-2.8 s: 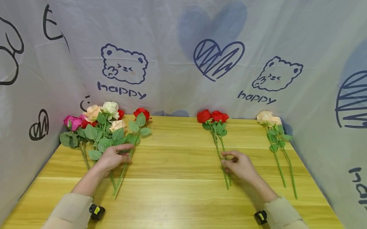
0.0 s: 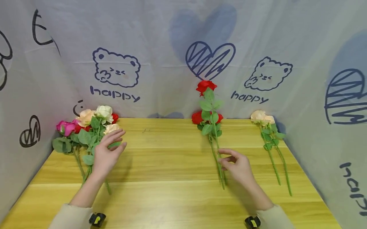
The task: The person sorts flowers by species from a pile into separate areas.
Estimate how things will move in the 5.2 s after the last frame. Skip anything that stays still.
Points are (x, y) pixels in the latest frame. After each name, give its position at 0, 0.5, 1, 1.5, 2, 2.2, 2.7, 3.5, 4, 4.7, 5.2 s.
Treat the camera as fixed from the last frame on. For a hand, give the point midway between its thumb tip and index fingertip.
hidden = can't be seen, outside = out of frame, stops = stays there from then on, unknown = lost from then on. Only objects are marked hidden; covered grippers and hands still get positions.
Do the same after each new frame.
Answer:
red rose with leafy stem: (214, 125) (218, 137) stops
small peach rose: (108, 137) (108, 137) (97, 159) (98, 158) (98, 158) (100, 156) (108, 148) (159, 132) (174, 132) (180, 131) (204, 129)
left hand: (129, 136) (106, 155) (105, 161) (105, 162) (106, 161) (107, 159) (118, 147) (161, 133) (176, 133) (177, 131) (159, 133)
right hand: (216, 153) (224, 161) (221, 164) (220, 165) (220, 164) (220, 163) (220, 151) (186, 154) (177, 158) (184, 156) (204, 153)

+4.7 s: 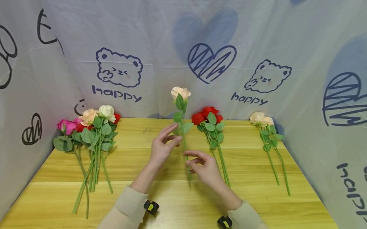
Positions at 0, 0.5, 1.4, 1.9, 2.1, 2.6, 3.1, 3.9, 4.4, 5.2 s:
small peach rose: (183, 130) (206, 129) (260, 134) (278, 142) (276, 144) (273, 145) stops
white rose: (100, 137) (100, 137) (100, 137) (100, 137) (100, 137) (103, 137) (103, 137) (109, 127) (137, 119) (170, 113)
left hand: (178, 131) (161, 133) (109, 149) (106, 155) (105, 155) (105, 155) (106, 154) (115, 146) (143, 138) (175, 133)
right hand: (185, 155) (205, 153) (254, 155) (275, 158) (275, 159) (270, 160) (270, 160) (261, 152) (225, 150) (182, 153)

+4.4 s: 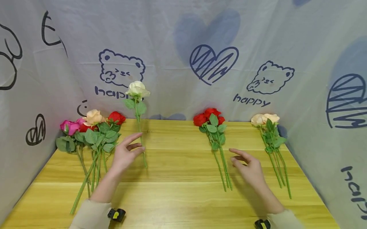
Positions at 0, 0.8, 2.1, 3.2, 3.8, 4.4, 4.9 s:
white rose: (139, 120) (172, 114) (180, 113) (237, 120) (257, 136) (255, 142) (255, 143)
left hand: (144, 139) (177, 134) (179, 134) (120, 139) (103, 148) (104, 154) (102, 154)
right hand: (227, 151) (183, 154) (184, 154) (232, 158) (258, 169) stops

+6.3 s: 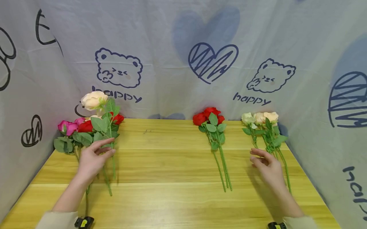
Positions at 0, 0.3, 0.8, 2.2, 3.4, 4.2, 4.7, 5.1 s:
large peach flower: (110, 127) (124, 121) (164, 119) (190, 118) (260, 127) (264, 139) stops
slender long-stemmed red rose: (104, 138) (104, 138) (104, 138) (104, 138) (104, 138) (99, 148) stops
left hand: (117, 142) (134, 136) (169, 135) (182, 135) (110, 149) (100, 162) stops
right hand: (246, 151) (222, 150) (190, 155) (189, 155) (252, 156) (263, 159) stops

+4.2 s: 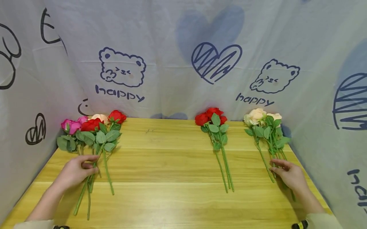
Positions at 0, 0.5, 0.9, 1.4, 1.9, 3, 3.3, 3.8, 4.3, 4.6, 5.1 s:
slender long-stemmed red rose: (103, 146) (103, 146) (102, 146) (101, 146) (105, 141) (163, 122) (173, 122) (175, 124) (178, 123) (188, 122) (209, 130)
left hand: (103, 161) (101, 162) (100, 162) (100, 162) (105, 157) (165, 141) (175, 142) (180, 143) (181, 143) (172, 141) (136, 138)
right hand: (265, 160) (264, 161) (264, 162) (264, 160) (264, 156) (199, 155) (183, 161) (179, 164) (182, 163) (191, 162) (211, 165)

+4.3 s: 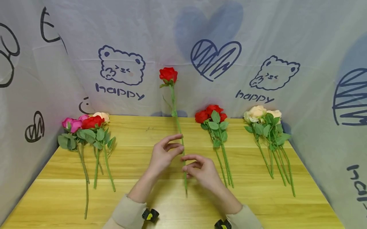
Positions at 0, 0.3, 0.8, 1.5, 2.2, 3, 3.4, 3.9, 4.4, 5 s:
slender long-stemmed red rose: (177, 120) (188, 119) (208, 127) (208, 141) (203, 144) stops
large red rose with branched stem: (105, 149) (105, 149) (105, 149) (105, 149) (103, 151) (105, 149) (108, 148) (128, 139) (164, 140) (185, 139)
left hand: (181, 140) (172, 138) (136, 136) (111, 145) (111, 150) (111, 148) (114, 143) (132, 136) (165, 137) (184, 139)
right hand: (182, 161) (190, 159) (211, 162) (215, 170) (213, 170) (213, 170) (213, 169) (211, 152) (189, 154) (183, 159)

